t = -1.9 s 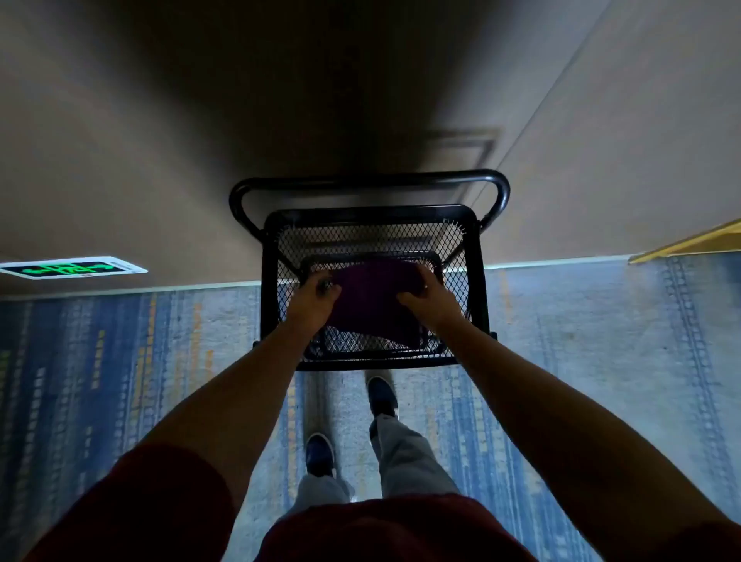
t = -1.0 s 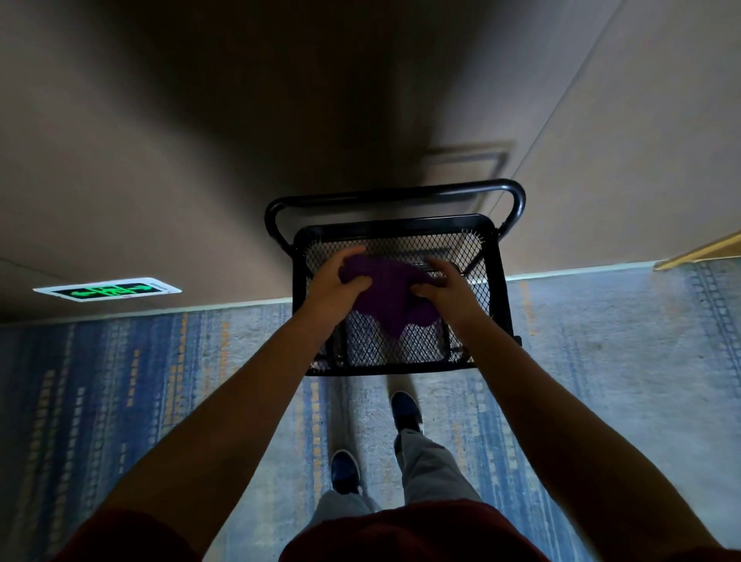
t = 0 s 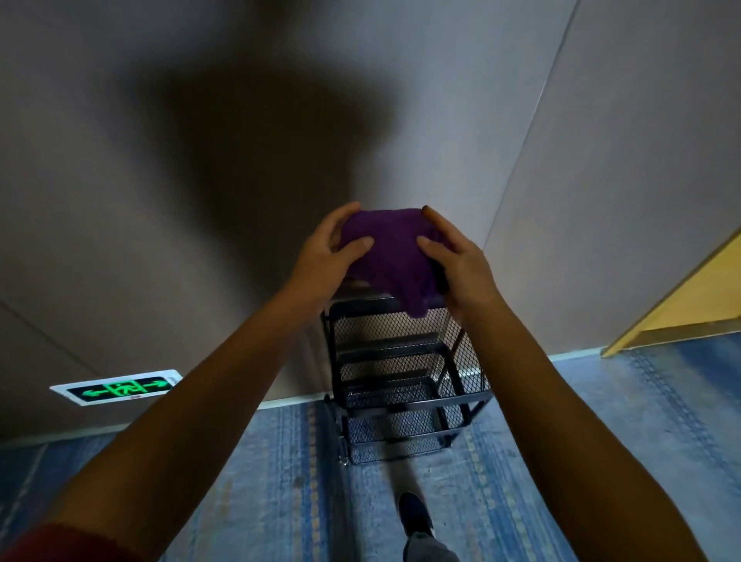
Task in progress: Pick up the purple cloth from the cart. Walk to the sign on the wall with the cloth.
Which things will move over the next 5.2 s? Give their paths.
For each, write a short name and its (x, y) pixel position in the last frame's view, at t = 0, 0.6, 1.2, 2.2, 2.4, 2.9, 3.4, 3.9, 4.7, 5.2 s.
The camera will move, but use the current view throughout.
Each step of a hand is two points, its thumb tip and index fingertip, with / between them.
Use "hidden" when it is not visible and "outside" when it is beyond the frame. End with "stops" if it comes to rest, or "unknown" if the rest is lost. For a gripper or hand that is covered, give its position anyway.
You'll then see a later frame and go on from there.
purple cloth: (394, 253) (388, 264) (224, 358) outside outside outside outside outside outside (69, 430)
left hand: (372, 238)/(365, 205) (365, 253)/(357, 207) (173, 335)/(135, 304) outside outside outside outside outside outside/(3, 401) (82, 412)/(89, 413)
right hand: (418, 239)/(423, 209) (402, 252)/(432, 193) (239, 330)/(227, 307) outside outside outside outside outside outside/(3, 427) (62, 427)/(90, 425)

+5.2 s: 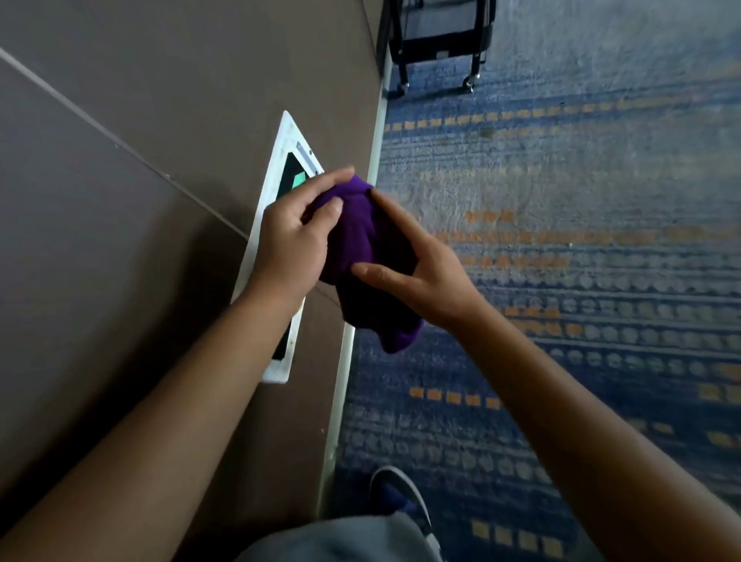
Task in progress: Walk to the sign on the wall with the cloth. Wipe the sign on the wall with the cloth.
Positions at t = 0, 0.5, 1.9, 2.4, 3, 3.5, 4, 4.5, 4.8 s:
purple cloth: (368, 257) (312, 261) (281, 254) (270, 241) (268, 271) (283, 248) (283, 291) (284, 279) (285, 256)
left hand: (335, 204)/(348, 169) (278, 226)/(292, 186) (235, 185)/(217, 127) (228, 205)/(214, 136) (224, 204)/(216, 147) (229, 200)/(232, 158) (247, 214)/(227, 130) (246, 242)/(236, 135) (244, 239)/(234, 133)
right hand: (355, 269)/(374, 193) (305, 265)/(314, 190) (278, 244)/(302, 196) (251, 229)/(263, 187) (241, 258)/(253, 217) (260, 217)/(268, 178) (261, 273)/(275, 233) (265, 262)/(280, 219) (265, 230)/(277, 191)

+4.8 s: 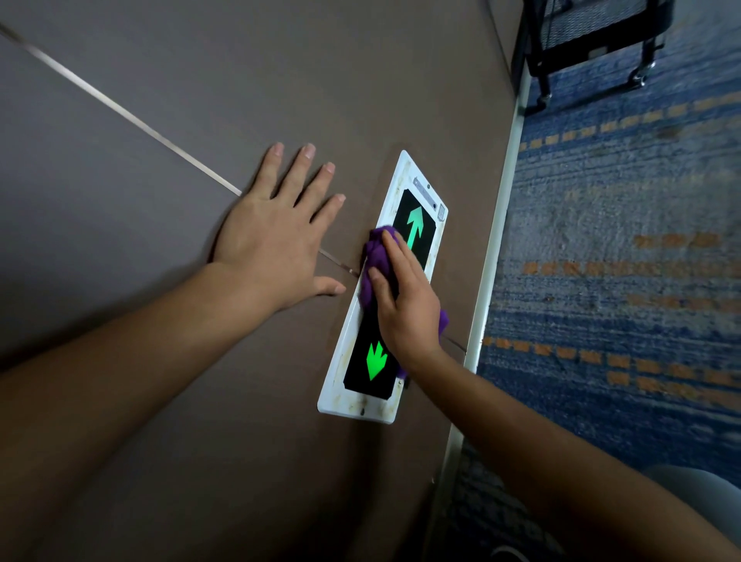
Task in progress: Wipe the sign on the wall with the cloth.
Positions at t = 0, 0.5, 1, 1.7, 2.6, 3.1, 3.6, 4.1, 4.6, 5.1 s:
purple cloth: (394, 295) (388, 314) (401, 268) (405, 243) (398, 266) (419, 211) (415, 210) (394, 299) (382, 329) (384, 355)
left hand: (352, 281)/(348, 182) (354, 276)/(348, 181) (355, 271)/(353, 181) (362, 263)/(363, 169) (359, 262)/(363, 165) (356, 263)/(361, 165) (355, 263)/(362, 167) (357, 258)/(360, 169) (324, 318)/(319, 202) (324, 337)/(318, 217)
right hand: (376, 269)/(389, 231) (366, 305)/(379, 262) (381, 245)/(393, 206) (388, 215)/(396, 181) (377, 236)/(388, 199) (406, 166)/(417, 141) (400, 170)/(418, 144) (363, 279)/(379, 236) (352, 317)/(364, 272) (353, 348)/(352, 309)

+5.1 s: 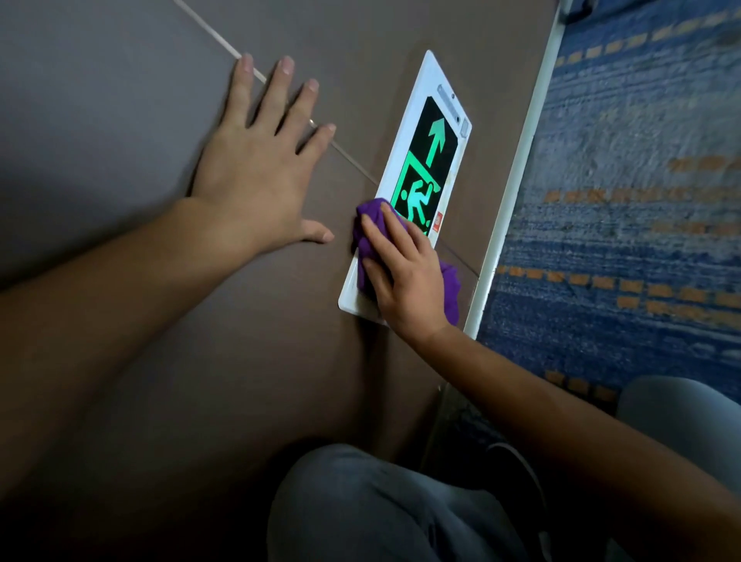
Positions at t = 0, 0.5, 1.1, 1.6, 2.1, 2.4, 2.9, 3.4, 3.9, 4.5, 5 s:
purple cloth: (401, 261) (400, 275) (388, 324) (380, 314) (397, 346) (379, 336) (401, 348) (405, 352) (382, 341) (388, 352) (419, 361)
left hand: (345, 234)/(340, 111) (349, 241)/(343, 115) (357, 244)/(355, 141) (350, 256)/(353, 147) (349, 256)/(354, 153) (348, 254)/(351, 152) (347, 254)/(350, 160) (344, 253)/(348, 163) (350, 257)/(349, 169) (365, 272)/(367, 192) (369, 272)/(376, 193)
right hand: (371, 253)/(371, 216) (381, 253)/(392, 214) (364, 309)/(372, 281) (358, 295)/(360, 265) (376, 312)/(385, 290) (360, 298)/(367, 287) (380, 317)/(389, 303) (376, 321)/(387, 308) (353, 310)/(366, 296) (359, 323)/(371, 309) (397, 329)/(406, 320)

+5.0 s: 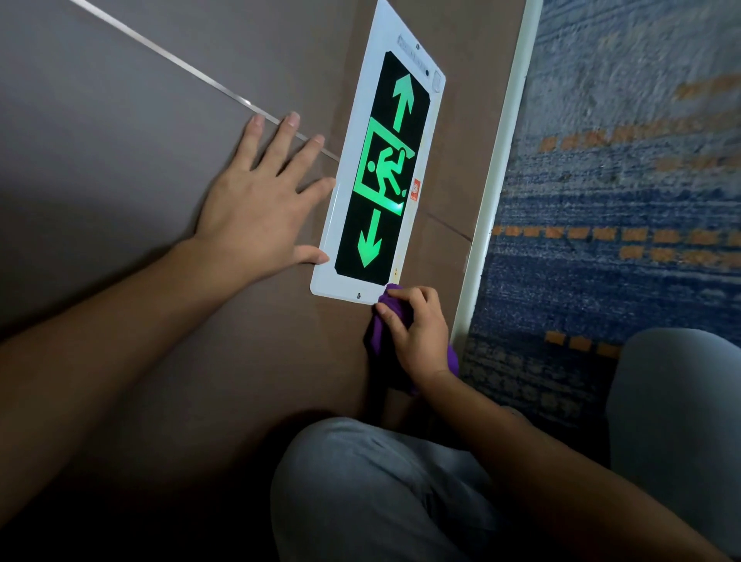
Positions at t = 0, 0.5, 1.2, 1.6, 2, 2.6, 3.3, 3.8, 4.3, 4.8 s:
purple cloth: (405, 336) (422, 259) (412, 301) (431, 217) (439, 163) (434, 183) (412, 80) (427, 101) (399, 202) (381, 251)
left hand: (335, 254)/(335, 169) (354, 211)/(348, 144) (366, 173)/(348, 90) (360, 129)/(356, 65) (365, 118)/(356, 53) (361, 109)/(354, 55) (358, 93)/(342, 68) (352, 118)/(333, 79) (346, 129)/(336, 76) (338, 129)/(338, 76)
right hand: (381, 307)/(390, 296) (400, 218)/(407, 209) (396, 274)/(396, 252) (415, 181)/(415, 159) (437, 107)/(440, 85) (423, 130)/(427, 104) (389, 25)/outside (418, 53)/(440, 22) (375, 174)/(391, 144) (339, 240)/(355, 200)

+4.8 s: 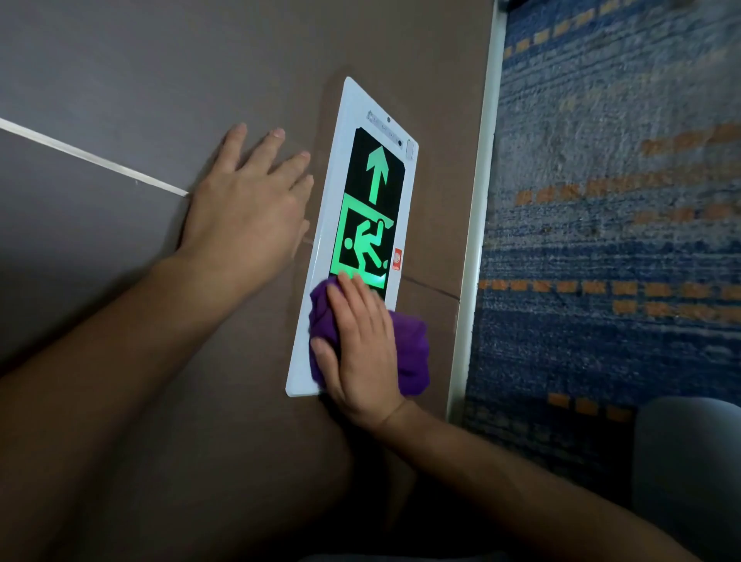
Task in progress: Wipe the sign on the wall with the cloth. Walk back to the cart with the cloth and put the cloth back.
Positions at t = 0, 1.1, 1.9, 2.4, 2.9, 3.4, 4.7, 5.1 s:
purple cloth: (365, 338) (433, 282) (486, 260) (626, 323) hidden hidden hidden hidden
left hand: (309, 214)/(307, 158) (298, 224)/(312, 169) (468, 190)/(474, 207) (599, 259)/(568, 231) unknown
right hand: (318, 330)/(333, 283) (421, 227)/(432, 229) (433, 230)/(468, 160) outside/(719, 253) unknown

